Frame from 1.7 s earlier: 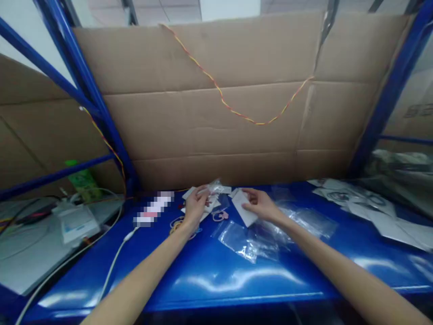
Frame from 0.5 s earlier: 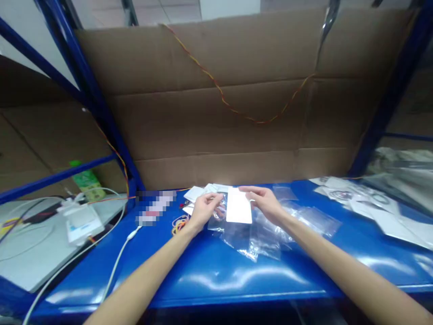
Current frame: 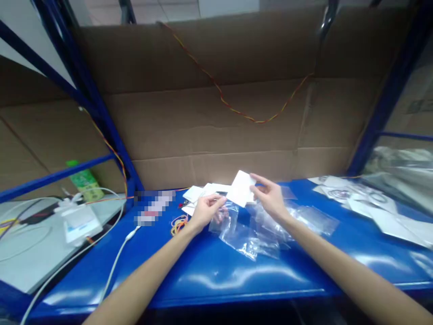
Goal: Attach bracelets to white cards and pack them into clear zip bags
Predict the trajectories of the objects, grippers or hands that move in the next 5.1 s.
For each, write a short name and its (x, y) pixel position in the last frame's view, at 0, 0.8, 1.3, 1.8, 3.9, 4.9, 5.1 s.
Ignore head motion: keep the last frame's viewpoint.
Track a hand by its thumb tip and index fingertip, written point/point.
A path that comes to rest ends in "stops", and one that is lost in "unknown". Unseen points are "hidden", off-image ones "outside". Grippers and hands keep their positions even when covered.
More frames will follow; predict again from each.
white card: (241, 189) (237, 191) (229, 205) (232, 205) (219, 206) (225, 217) (226, 217)
clear zip bag with pink bracelet: (223, 218) (225, 223) (223, 218) (225, 220) (219, 205) (225, 215) (226, 215)
left hand: (229, 199)/(227, 201) (233, 204)/(230, 211) (227, 199)/(229, 201) (231, 201)/(230, 207) (215, 192)/(212, 190) (231, 202)/(231, 201) (232, 202)/(232, 202)
right hand: (250, 186)/(249, 175) (247, 188)/(247, 175) (241, 194)/(238, 190) (243, 191)/(240, 190) (242, 206)/(235, 203) (240, 199)/(236, 197) (240, 196)/(237, 196)

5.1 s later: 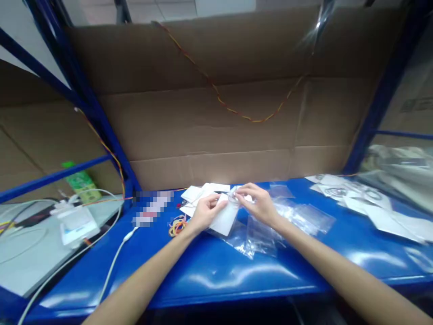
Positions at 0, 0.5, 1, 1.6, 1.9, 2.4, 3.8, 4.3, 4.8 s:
right hand: (237, 195)/(234, 196) (237, 194)/(235, 196) (237, 194)/(235, 197) (236, 196)/(236, 198) (235, 199)/(235, 201) (233, 204)/(231, 203) (236, 197)/(237, 199) (235, 199)/(229, 203) (238, 194)/(234, 206)

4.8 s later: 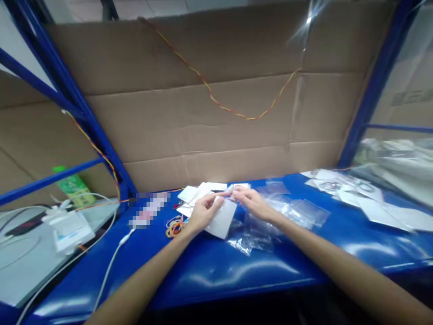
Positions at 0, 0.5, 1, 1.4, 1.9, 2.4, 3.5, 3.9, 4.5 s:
white card: (221, 219) (220, 222) (221, 219) (221, 220) (220, 220) (221, 215) (230, 216) stops
clear zip bag with pink bracelet: (221, 218) (220, 220) (221, 217) (221, 218) (220, 219) (221, 212) (230, 213) stops
right hand: (234, 193)/(230, 204) (231, 200)/(224, 206) (231, 195)/(231, 198) (230, 198)/(225, 204) (228, 204)/(226, 207) (230, 200)/(230, 182) (233, 196)/(229, 191) (233, 196)/(236, 180) (232, 198)/(230, 190)

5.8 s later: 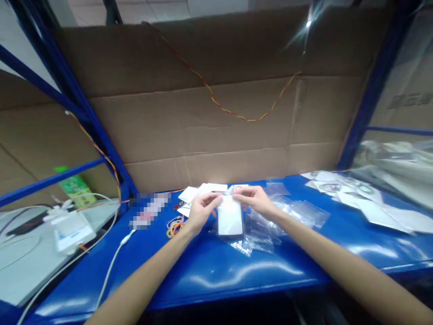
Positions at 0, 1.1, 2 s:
left hand: (223, 199)/(223, 197) (219, 203)/(224, 203) (226, 200)/(221, 207)

